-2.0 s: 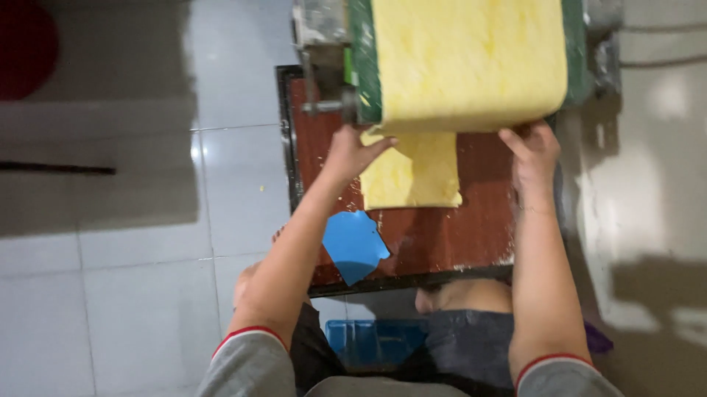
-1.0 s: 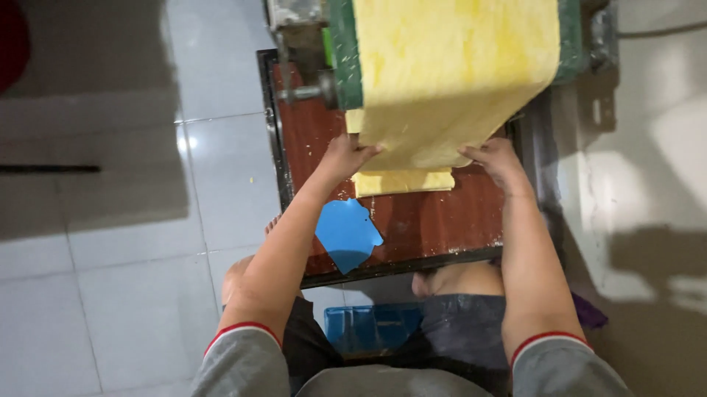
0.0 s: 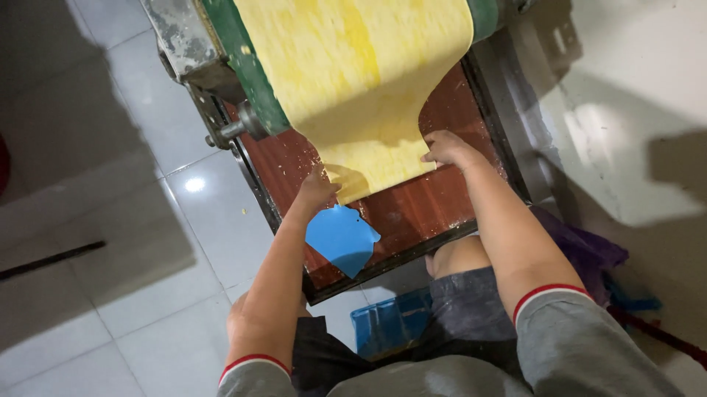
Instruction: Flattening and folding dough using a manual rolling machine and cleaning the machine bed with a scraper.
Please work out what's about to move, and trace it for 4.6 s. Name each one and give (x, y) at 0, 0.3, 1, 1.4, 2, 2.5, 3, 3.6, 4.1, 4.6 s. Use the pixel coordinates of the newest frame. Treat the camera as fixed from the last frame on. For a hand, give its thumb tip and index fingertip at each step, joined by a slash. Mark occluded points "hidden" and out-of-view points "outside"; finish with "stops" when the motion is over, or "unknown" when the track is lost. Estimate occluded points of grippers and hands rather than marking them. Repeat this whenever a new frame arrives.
left hand: (339, 188)/(323, 169) (339, 182)/(313, 164) (321, 132)/(299, 155) (327, 141)/(317, 159) (339, 169)/(324, 180) (345, 185)/(336, 191) (337, 198)/(330, 189) (324, 136)/(300, 128) (335, 152)/(322, 156) (337, 159)/(319, 176)
right hand: (419, 162)/(423, 141) (420, 155)/(428, 132) (424, 87)/(441, 63) (412, 111)/(419, 103) (414, 154)/(424, 148) (416, 173)/(427, 164) (424, 167)/(429, 151) (426, 86)/(447, 55) (415, 120)/(419, 108) (424, 125)/(425, 119)

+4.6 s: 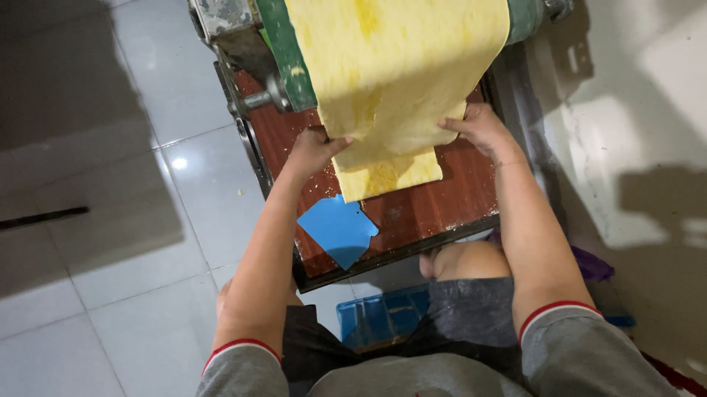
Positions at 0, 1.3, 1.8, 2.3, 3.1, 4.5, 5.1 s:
left hand: (353, 146)/(331, 161) (343, 192)/(341, 192) (343, 132)/(322, 122) (354, 130)/(332, 141) (354, 163)/(336, 170) (336, 171)/(320, 164) (353, 125)/(350, 124)
right hand: (441, 123)/(442, 117) (429, 175)/(436, 164) (442, 101)/(484, 68) (451, 92)/(465, 83) (436, 145)/(460, 152) (429, 156)/(448, 143) (456, 88)/(473, 79)

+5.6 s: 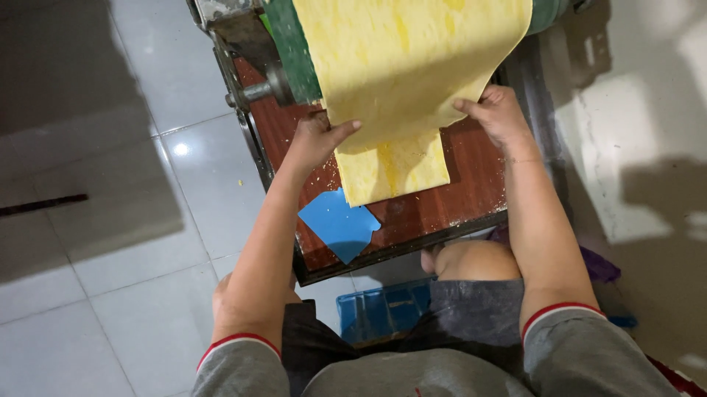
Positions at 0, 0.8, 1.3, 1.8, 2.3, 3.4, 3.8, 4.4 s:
left hand: (358, 131)/(331, 148) (363, 175)/(345, 171) (360, 190)/(344, 191) (351, 178)/(332, 184) (359, 115)/(313, 90) (356, 155)/(343, 154) (372, 183)/(351, 176) (359, 184)/(349, 193)
right hand: (446, 106)/(454, 98) (435, 158)/(443, 154) (438, 175)/(446, 168) (437, 168)/(451, 167) (460, 78)/(491, 41) (438, 131)/(446, 128) (439, 159)/(462, 160) (433, 177)/(443, 166)

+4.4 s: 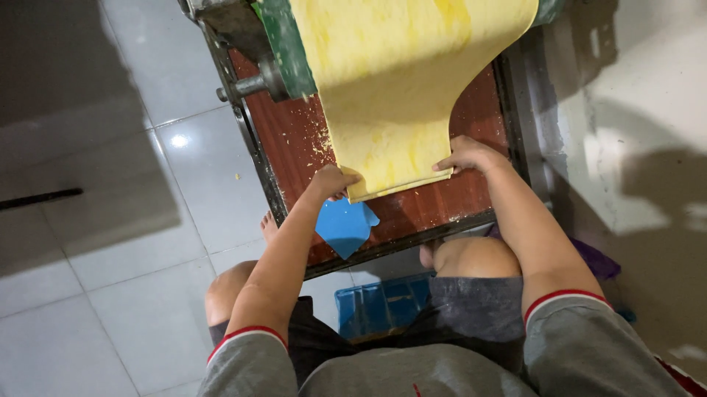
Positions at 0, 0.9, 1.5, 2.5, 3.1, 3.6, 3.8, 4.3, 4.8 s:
long yellow dough sheet: (398, 90) (394, 85) (401, 90) (398, 94) (397, 96) (397, 87) (401, 83) (415, 91) (402, 111)
left hand: (357, 178)/(347, 188) (343, 122)/(312, 99) (356, 123)/(335, 135) (357, 179)/(350, 167) (362, 194)/(342, 200) (329, 145)/(311, 129) (342, 136)/(314, 92) (355, 129)/(316, 139) (360, 126)/(349, 140)
right hand: (432, 171)/(442, 160) (453, 77)/(500, 41) (446, 105)/(452, 98) (439, 158)/(446, 148) (431, 174)/(443, 168) (437, 169)/(447, 163) (439, 110)/(477, 102) (460, 91)/(462, 88) (442, 109)/(448, 109)

